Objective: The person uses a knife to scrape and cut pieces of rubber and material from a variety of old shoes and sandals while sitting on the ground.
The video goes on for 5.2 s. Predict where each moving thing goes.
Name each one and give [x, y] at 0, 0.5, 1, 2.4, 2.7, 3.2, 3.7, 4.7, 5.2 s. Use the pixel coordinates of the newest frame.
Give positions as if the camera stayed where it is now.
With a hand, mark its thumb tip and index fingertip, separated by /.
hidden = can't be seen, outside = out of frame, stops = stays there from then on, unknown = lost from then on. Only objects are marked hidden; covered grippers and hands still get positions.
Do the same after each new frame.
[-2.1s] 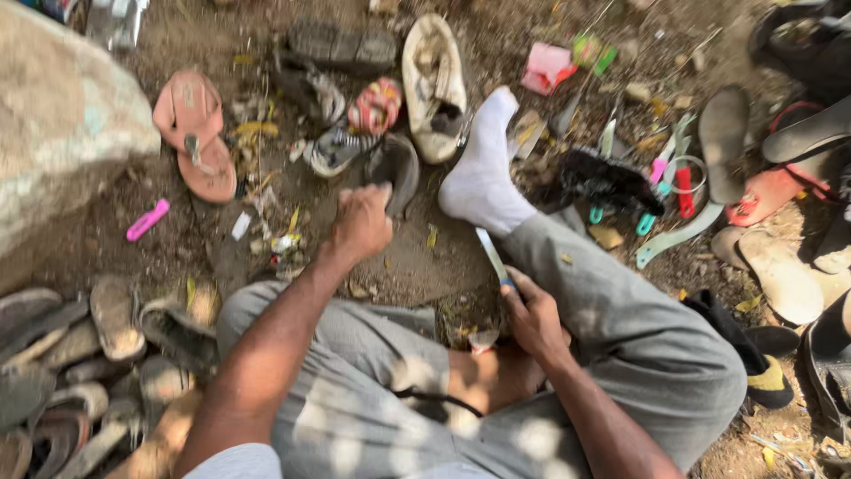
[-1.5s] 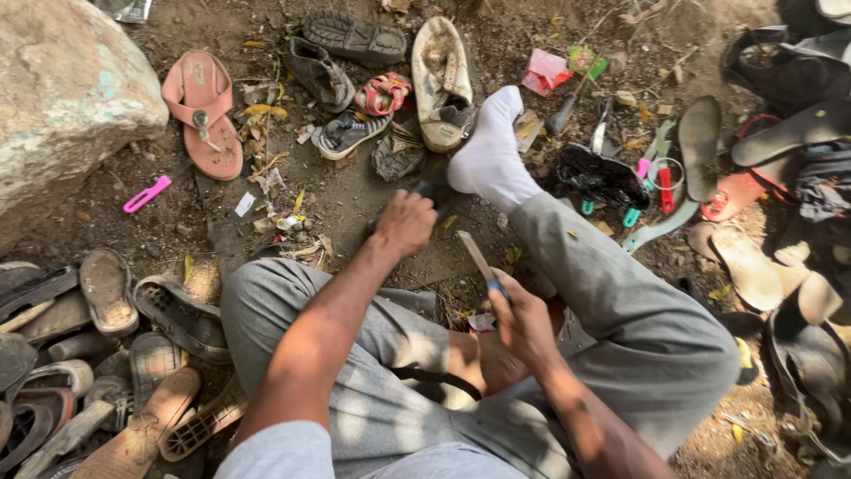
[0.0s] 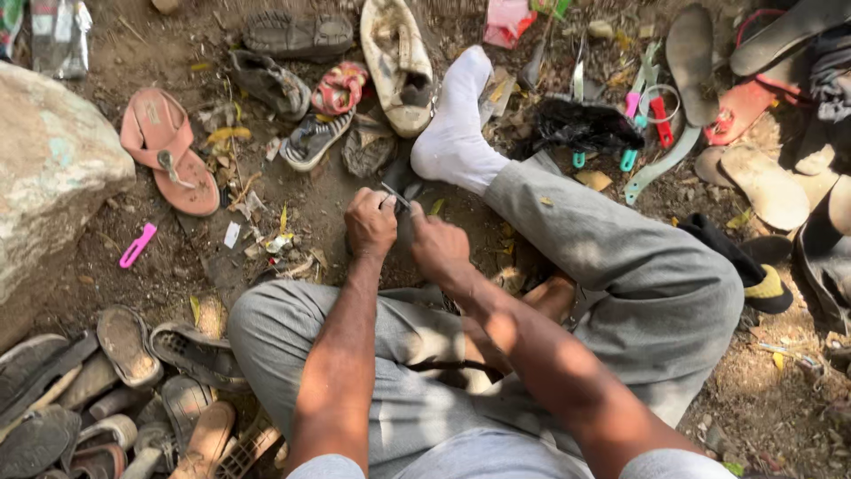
knife with blue handle: [402, 201] [432, 218] [427, 238] [412, 281] [425, 278] [448, 299] [465, 290] [464, 262] [463, 267]
worn black shoe: [396, 190] [404, 190] [407, 186] [409, 200] [417, 196] [429, 215] [447, 224] [461, 209] [472, 219]
left hand: [391, 198]/[386, 201] [416, 220]/[398, 209] [408, 209]/[401, 207] [406, 211]/[399, 210] [415, 201]/[414, 195] [421, 198]/[421, 192] [466, 266]/[454, 259] [475, 218]/[473, 215] [480, 233]/[479, 222]
right hand: [425, 231]/[419, 207] [449, 245]/[441, 220] [442, 254]/[427, 235] [416, 292]/[415, 278] [430, 275]/[419, 285] [450, 312]/[449, 294] [467, 303]/[465, 284] [466, 272]/[468, 266] [464, 282]/[463, 266]

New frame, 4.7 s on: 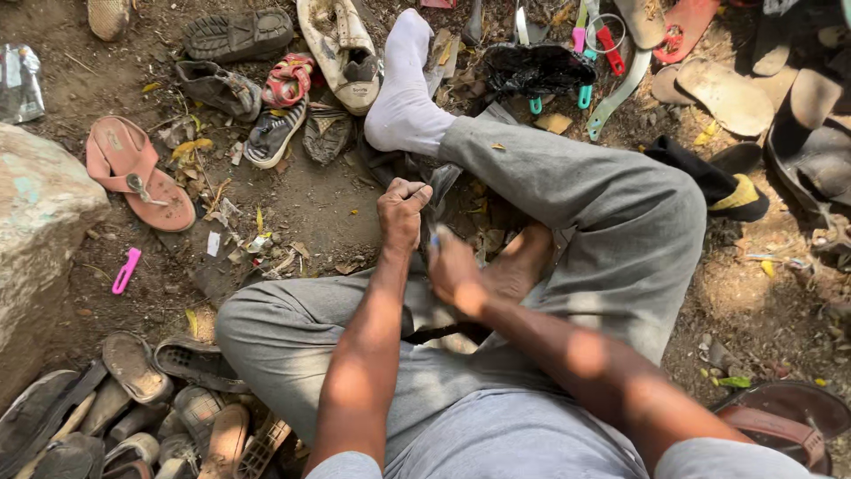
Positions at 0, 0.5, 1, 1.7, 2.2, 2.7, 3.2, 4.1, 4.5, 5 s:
knife with blue handle: [432, 236] [432, 241] [452, 231] [419, 219] [409, 225] [413, 214] [413, 205] [423, 259] [438, 233] [445, 259]
worn black shoe: [415, 184] [426, 191] [383, 206] [370, 202] [357, 189] [378, 186] [383, 173] [380, 187] [399, 201] [388, 198]
left hand: [430, 189]/[429, 187] [436, 203]/[433, 192] [430, 218]/[430, 220] [396, 172]/[386, 179] [356, 165]/[364, 171] [393, 203]/[373, 214] [389, 208]/[387, 200] [386, 192]/[384, 192] [407, 192]/[403, 190] [391, 195]/[397, 196]
right hand: [435, 245]/[437, 239] [434, 255]/[433, 240] [455, 243]/[450, 225] [427, 235]/[426, 227] [422, 243]/[420, 231] [422, 228]/[417, 209] [414, 216]/[410, 205] [430, 271]/[419, 257] [440, 246]/[436, 232] [448, 269]/[447, 253]

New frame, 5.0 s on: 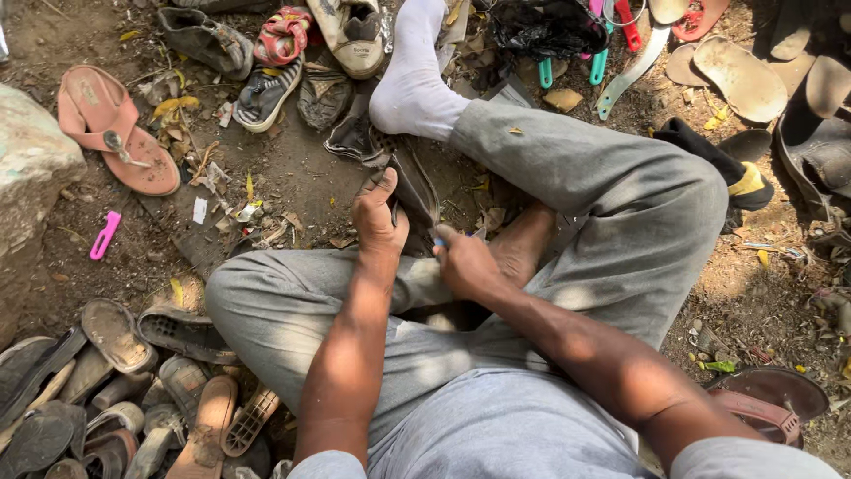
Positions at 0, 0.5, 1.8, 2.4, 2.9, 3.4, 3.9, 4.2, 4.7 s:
knife with blue handle: [437, 238] [395, 211] [446, 223] [441, 193] [444, 191] [433, 207] [425, 209] [428, 206] [401, 190]
worn black shoe: [383, 173] [317, 197] [290, 210] hidden hidden hidden hidden hidden hidden
brown shoe sole: [415, 189] [381, 199] [381, 199] [389, 189] [5, 370] hidden hidden hidden hidden
crumpled olive shoe with red lining: [324, 96] [324, 96] [324, 96] [324, 96] [324, 96] [314, 115] [335, 140] [365, 160] [370, 173]
left hand: [386, 170]/[392, 171] [371, 214]/[330, 212] [307, 203]/[313, 207] [387, 203]/[391, 216] [18, 397]/[35, 338] [338, 149]/[312, 116] [371, 156]/[336, 144] [379, 194]/[367, 183] [372, 174]/[371, 173]
right hand: [440, 249]/[439, 232] [413, 232]/[401, 203] [468, 252]/[457, 226] [458, 217]/[452, 193] [459, 220]/[454, 197] [448, 223]/[443, 204] [441, 229]/[435, 209] [445, 232]/[436, 208] [406, 196]/[400, 182]

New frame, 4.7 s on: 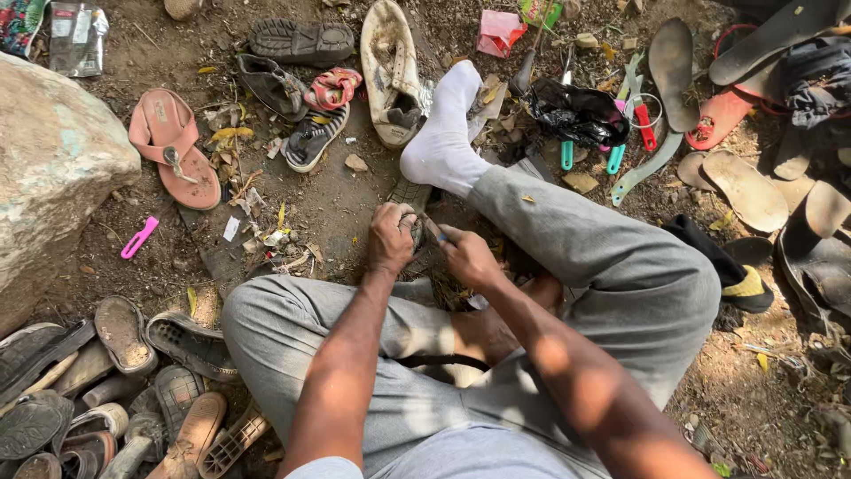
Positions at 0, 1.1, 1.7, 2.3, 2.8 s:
knife with blue handle: [436, 233] [490, 193] [467, 199] [433, 229] [438, 215]
crumpled olive shoe with red lining: [411, 213] [401, 226] [412, 241] [402, 242] [403, 245]
left hand: [412, 214]/[411, 213] [370, 209]/[382, 198] [426, 222]/[411, 197] [423, 212]/[409, 201] [420, 211]/[409, 198]
right hand: [441, 239]/[437, 226] [492, 222]/[489, 200] [476, 229]/[474, 204] [443, 239]/[439, 230] [448, 223]/[446, 212]

